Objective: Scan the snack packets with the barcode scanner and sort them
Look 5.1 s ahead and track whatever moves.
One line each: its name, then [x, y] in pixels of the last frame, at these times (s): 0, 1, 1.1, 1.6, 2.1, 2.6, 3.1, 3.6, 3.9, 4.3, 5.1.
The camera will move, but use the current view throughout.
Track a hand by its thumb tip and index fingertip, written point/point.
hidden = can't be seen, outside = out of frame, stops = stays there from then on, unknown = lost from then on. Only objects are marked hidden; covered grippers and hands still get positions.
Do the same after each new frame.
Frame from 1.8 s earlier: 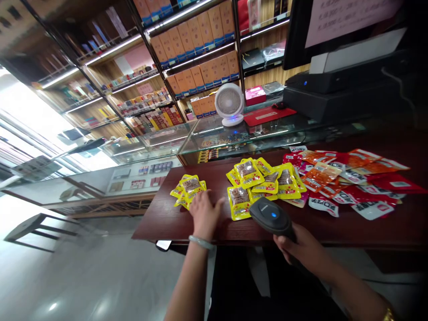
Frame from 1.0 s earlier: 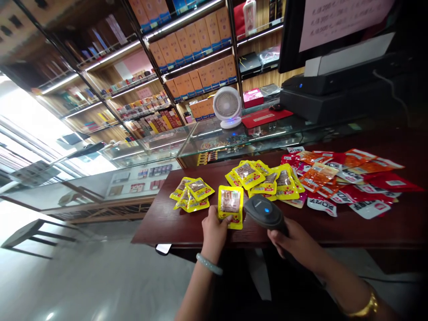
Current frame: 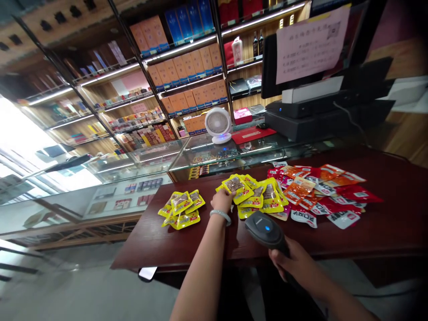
black barcode scanner: [266, 232] [255, 222] [255, 222] [267, 221] [245, 224] [247, 214] [254, 206] [253, 206] [256, 206] [257, 201] [260, 197]
yellow snack packet: [237, 187] [185, 202] [186, 204] [186, 204] [186, 204] [186, 204] [186, 204] hidden hidden hidden hidden
yellow snack packet: hidden [244, 189] [244, 189] [240, 186] [218, 195] [196, 184] [196, 184] [196, 184] [196, 184] [196, 184] hidden
yellow snack packet: hidden hidden hidden hidden [235, 186] [233, 186] [227, 195] [208, 196] [196, 197] [196, 197] hidden
yellow snack packet: hidden hidden hidden hidden hidden hidden [236, 181] [236, 181] [236, 184] [230, 194] [198, 185]
left hand: [234, 194]/[229, 199] [199, 200]/[191, 193] [205, 198]/[198, 191] [236, 193]/[232, 191] [206, 198]/[209, 202] [229, 190]/[221, 185] [222, 201]/[217, 195] [208, 187]/[199, 183] [235, 190]/[225, 187] [227, 202]/[220, 194] [243, 185]/[231, 184]
right hand: [268, 249]/[273, 255] [253, 236]/[257, 237] [253, 236]/[258, 237] [265, 236]/[270, 236] [246, 237]/[250, 240] [246, 220]/[250, 226] [253, 211]/[258, 219] [254, 213]/[256, 218] [256, 213]/[257, 217] [256, 210]/[261, 216] [259, 205]/[263, 210]

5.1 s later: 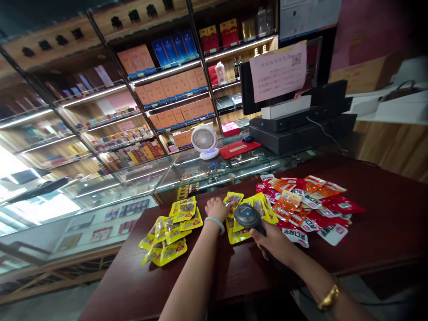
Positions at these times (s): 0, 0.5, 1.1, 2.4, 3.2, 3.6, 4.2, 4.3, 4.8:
black barcode scanner: [249, 218] [249, 218] [244, 228] [245, 232] [267, 228] [260, 230] [278, 230] [279, 229] [271, 226]
yellow snack packet: [233, 203] [225, 212] [181, 227] hidden hidden hidden hidden hidden hidden
yellow snack packet: hidden [256, 208] [256, 208] [186, 214] [187, 223] [187, 223] hidden hidden hidden
yellow snack packet: hidden hidden [235, 227] [235, 227] [235, 220] [210, 217] stops
yellow snack packet: hidden hidden hidden [258, 209] [258, 209] [258, 209] [256, 209] [258, 213] [241, 221]
left hand: [233, 203]/[221, 202] [223, 216]/[217, 209] [186, 213]/[172, 210] [192, 212]/[174, 208] [237, 229]/[227, 223] [215, 224]/[201, 216] [255, 219]/[246, 218] [255, 221]/[246, 218] [241, 227]/[231, 223]
right hand: [248, 228]/[253, 233] [249, 227]/[255, 234] [243, 240]/[246, 242] [245, 246]/[247, 246] [267, 239]/[270, 245] [261, 242]/[266, 249] [279, 242]/[285, 249] [280, 241]/[286, 249] [273, 237]/[279, 247]

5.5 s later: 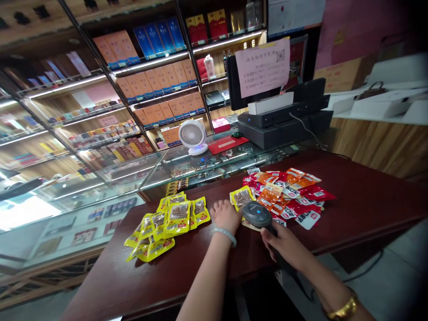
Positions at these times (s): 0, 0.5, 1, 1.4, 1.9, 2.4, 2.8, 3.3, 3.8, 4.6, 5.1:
black barcode scanner: [258, 217] [266, 213] [258, 214] [252, 218] [256, 220] [270, 225] [268, 224] [256, 224] [277, 223] [264, 235] [281, 231]
yellow snack packet: [242, 198] [242, 202] [227, 211] [224, 213] [168, 212] [174, 209] stops
orange snack packet: hidden hidden [241, 198] [241, 198] [241, 198] [244, 197] [237, 196] [228, 193] [212, 189] stops
pink snack packet: [250, 224] [250, 224] [250, 224] [250, 224] [250, 224] [250, 224] [250, 224] [252, 220] [253, 218] [233, 210] [219, 197]
left hand: [240, 206]/[230, 207] [241, 215]/[232, 206] [221, 224]/[219, 200] [217, 227]/[216, 205] [174, 217]/[161, 210] [236, 197]/[235, 189] [235, 195]/[232, 195] [224, 190]/[221, 191] [259, 219]/[245, 210] [224, 206]/[223, 206] [269, 199]/[255, 199]
right hand: [259, 227]/[263, 235] [266, 220]/[271, 229] [258, 225]/[260, 231] [253, 227]/[256, 236] [258, 232]/[265, 241] [272, 236]/[276, 244] [269, 237]/[272, 241] [256, 237]/[260, 240] [277, 234]/[283, 241] [264, 248]/[267, 249] [283, 243]/[285, 246]

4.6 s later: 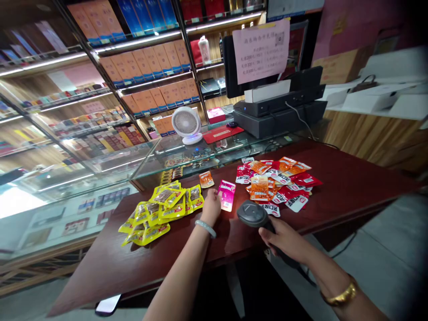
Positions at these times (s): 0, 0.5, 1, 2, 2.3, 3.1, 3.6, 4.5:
black barcode scanner: [255, 217] [271, 213] [275, 200] [265, 202] [263, 196] [271, 217] [291, 221] [273, 219]
pink snack packet: [227, 195] [213, 182] [213, 182] [213, 182] [213, 182] [213, 182] [213, 182] hidden
orange snack packet: [259, 187] [269, 182] [256, 187] [214, 188] stops
red and white snack packet: [243, 175] [243, 175] [243, 175] [244, 171] [239, 181] [224, 205] stops
red and white snack packet: hidden hidden hidden hidden hidden hidden [259, 208] [217, 197]
left hand: [217, 193]/[217, 193] [261, 186]/[247, 186] [253, 199]/[243, 192] [245, 175]/[236, 174] [239, 186]/[231, 182] [247, 200]/[237, 194] [260, 214]/[244, 194] [220, 200]/[205, 187]
right hand: [255, 228]/[257, 230] [273, 223]/[274, 227] [276, 210]/[277, 217] [266, 211]/[268, 216] [264, 205]/[266, 210] [270, 228]/[270, 226] [291, 233]/[292, 237] [273, 233]/[274, 233]

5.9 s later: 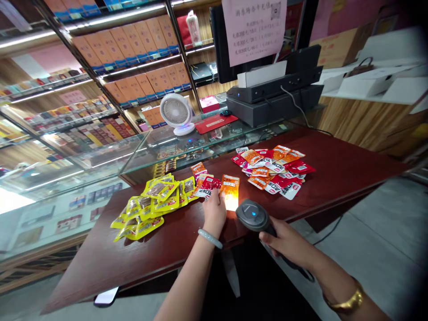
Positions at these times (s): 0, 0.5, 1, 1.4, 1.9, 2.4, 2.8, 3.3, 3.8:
black barcode scanner: [255, 218] [258, 200] [276, 203] [263, 199] [264, 194] [281, 195] [276, 197] [277, 199] [278, 200]
orange snack packet: [230, 192] [208, 183] [208, 183] [208, 183] hidden hidden hidden hidden hidden
orange snack packet: [257, 182] [257, 182] [254, 185] [235, 193] [209, 178] [207, 184] stops
orange snack packet: [260, 172] [260, 172] [260, 172] [260, 172] [260, 172] [260, 172] [261, 171] [266, 167] [252, 190]
left hand: [222, 194]/[223, 195] [231, 178]/[222, 171] [243, 184]/[240, 183] [225, 194]/[223, 194] [214, 179]/[209, 178] [261, 170]/[246, 174] [258, 174]/[247, 172] [259, 174]/[261, 171] [239, 199]/[239, 192]
right hand: [256, 235]/[255, 229] [257, 212]/[258, 213] [275, 213]/[276, 215] [262, 211]/[266, 215] [264, 205]/[267, 209] [281, 206]/[280, 206] [275, 206]/[276, 210] [277, 208]/[279, 213] [278, 211]/[278, 214]

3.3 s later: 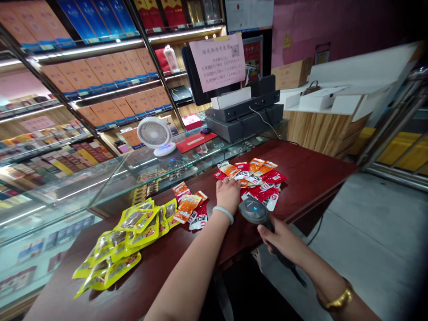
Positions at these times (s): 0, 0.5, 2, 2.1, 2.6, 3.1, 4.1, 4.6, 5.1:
black barcode scanner: [256, 214] [258, 215] [272, 220] [275, 219] [270, 212] [242, 216] [264, 220] [253, 225] [246, 227]
orange snack packet: [242, 183] [230, 209] [191, 205] stops
red and white snack packet: hidden hidden [254, 194] [254, 194] [245, 202] [180, 205] [174, 213] stops
red and white snack packet: hidden hidden hidden hidden hidden [241, 190] [236, 221] [233, 225] [229, 220]
left hand: [239, 189]/[241, 186] [222, 218]/[222, 210] [256, 195]/[247, 190] [256, 197]/[246, 193] [242, 208]/[233, 202] [187, 204]/[172, 199] [237, 219]/[233, 214] [233, 226]/[222, 213] [231, 227]/[222, 209]
right hand: [256, 224]/[260, 229] [258, 227]/[260, 229] [271, 232]/[272, 232] [275, 230]/[275, 230] [269, 225]/[268, 227] [242, 230]/[242, 225] [264, 233]/[264, 233] [253, 239]/[254, 237] [248, 243]/[251, 245]

